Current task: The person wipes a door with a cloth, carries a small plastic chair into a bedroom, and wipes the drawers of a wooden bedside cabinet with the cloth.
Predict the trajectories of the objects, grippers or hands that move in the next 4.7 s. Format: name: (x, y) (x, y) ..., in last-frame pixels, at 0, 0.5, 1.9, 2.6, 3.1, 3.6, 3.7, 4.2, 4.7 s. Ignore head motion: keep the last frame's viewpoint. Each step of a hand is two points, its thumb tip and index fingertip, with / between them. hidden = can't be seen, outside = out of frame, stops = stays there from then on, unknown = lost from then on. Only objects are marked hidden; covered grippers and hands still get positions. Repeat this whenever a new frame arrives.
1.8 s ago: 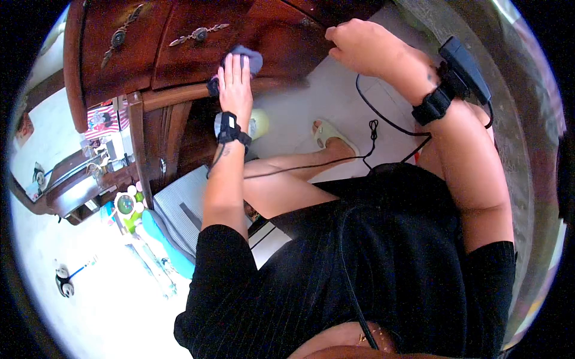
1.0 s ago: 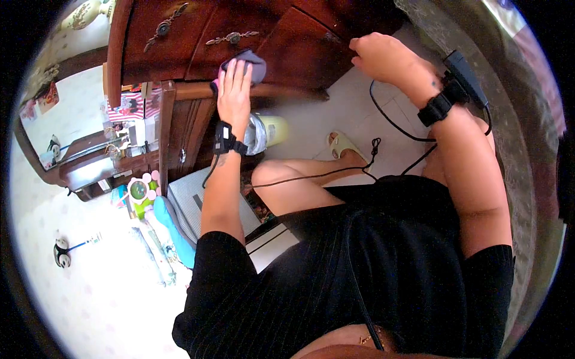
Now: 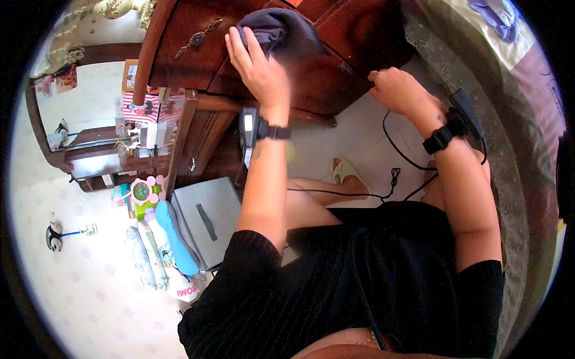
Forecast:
gray and pink cleaning cloth: (280, 34) (339, 81) (185, 38) (171, 67) (240, 61) (258, 32) (258, 34) (278, 24) (279, 68)
left hand: (272, 54)/(255, 28) (321, 88)/(327, 68) (149, 57)/(133, 30) (143, 74)/(120, 53) (234, 81)/(212, 61) (252, 51)/(236, 20) (252, 50)/(235, 20) (277, 35)/(268, 10) (299, 78)/(302, 63)
right hand: (373, 89)/(378, 87) (380, 84)/(385, 81) (370, 90)/(375, 84) (387, 85)/(389, 78) (386, 86)/(390, 84) (376, 87)/(381, 86) (375, 87)/(381, 86) (370, 92)/(376, 88) (383, 90)/(390, 89)

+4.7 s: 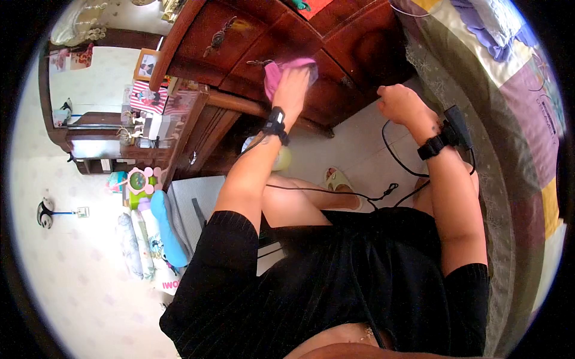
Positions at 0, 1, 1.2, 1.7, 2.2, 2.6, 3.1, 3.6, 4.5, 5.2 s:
gray and pink cleaning cloth: (287, 74) (279, 81) (289, 78) (320, 107) (329, 79) (318, 84) (333, 103) (344, 119) (340, 115) (340, 112)
left hand: (304, 85)/(308, 71) (263, 89)/(258, 72) (270, 95)/(263, 79) (290, 102)/(293, 98) (319, 82)/(322, 77) (289, 79)/(297, 73) (327, 106)/(322, 98) (336, 120)/(334, 118) (334, 115)/(337, 113) (327, 109)/(330, 107)
right hand: (380, 102)/(386, 102) (375, 101)/(378, 101) (374, 102)/(378, 103) (374, 99)/(378, 100) (374, 100)/(378, 99) (376, 96)/(379, 97) (378, 103)/(380, 96) (387, 99)/(387, 89) (376, 107)/(382, 106) (372, 101)/(377, 101)

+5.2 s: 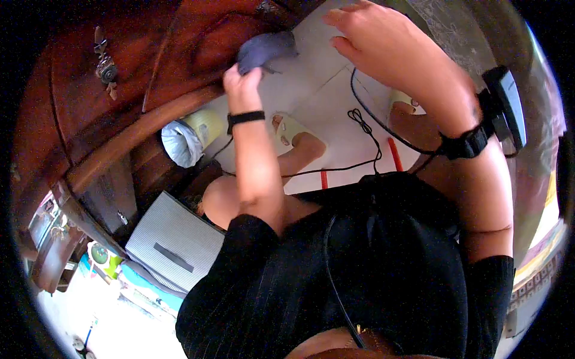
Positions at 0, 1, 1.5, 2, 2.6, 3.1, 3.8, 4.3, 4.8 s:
gray and pink cleaning cloth: (265, 50) (271, 66) (211, 84) (159, 135) (226, 90) (270, 79) (264, 75) (271, 81) (263, 77)
left hand: (244, 53)/(248, 48) (249, 67)/(254, 58) (178, 105)/(180, 89) (158, 132)/(133, 149) (223, 80)/(205, 105) (270, 86)/(263, 78) (263, 81)/(257, 73) (262, 85)/(261, 83) (264, 86)/(258, 80)
right hand: (351, 42)/(356, 37) (357, 40)/(360, 37) (329, 58)/(341, 55) (321, 69)/(331, 62) (324, 66)/(340, 60) (340, 65)/(343, 53) (360, 56)/(358, 44) (345, 45)/(336, 30) (357, 62)/(356, 50)

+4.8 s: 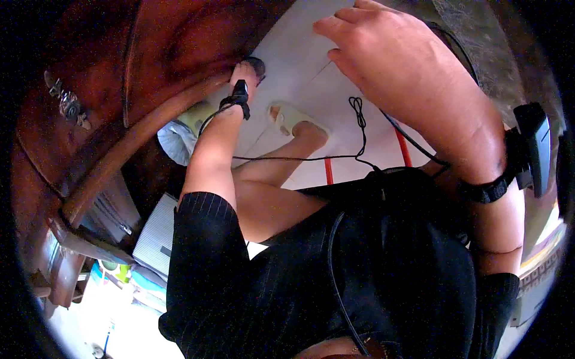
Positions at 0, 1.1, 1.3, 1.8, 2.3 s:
gray and pink cleaning cloth: (255, 67) (200, 113) (228, 91) (328, 117) (284, 83)
left hand: (257, 77)/(251, 71) (176, 128)/(169, 107) (216, 101)/(213, 87) (296, 117)/(286, 102) (294, 119)/(266, 96)
right hand: (360, 65)/(359, 47) (364, 75)/(367, 70) (356, 63)/(360, 59) (300, 94)/(307, 71) (280, 71)/(275, 77)

